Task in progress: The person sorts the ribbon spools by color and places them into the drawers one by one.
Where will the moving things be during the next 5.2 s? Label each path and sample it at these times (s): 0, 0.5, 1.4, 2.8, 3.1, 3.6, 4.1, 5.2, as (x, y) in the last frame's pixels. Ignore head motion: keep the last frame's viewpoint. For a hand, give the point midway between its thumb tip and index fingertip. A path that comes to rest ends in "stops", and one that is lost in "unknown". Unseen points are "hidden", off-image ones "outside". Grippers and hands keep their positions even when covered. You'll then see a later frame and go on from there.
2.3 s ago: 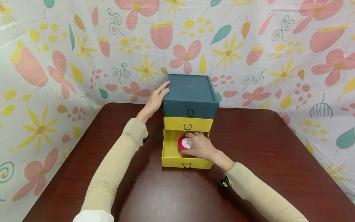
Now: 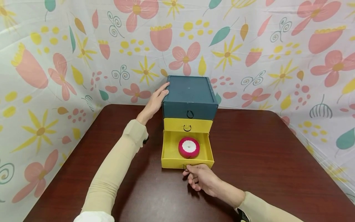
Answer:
magenta ribbon spool with white center: (189, 147) (189, 146) (189, 142) hidden (188, 136) (188, 134) (188, 133) hidden
yellow drawer with black ring pull: (187, 155) (187, 154) (187, 150) hidden (187, 143) (187, 141) (186, 140) hidden
right hand: (190, 171) (190, 169) (189, 163) unknown

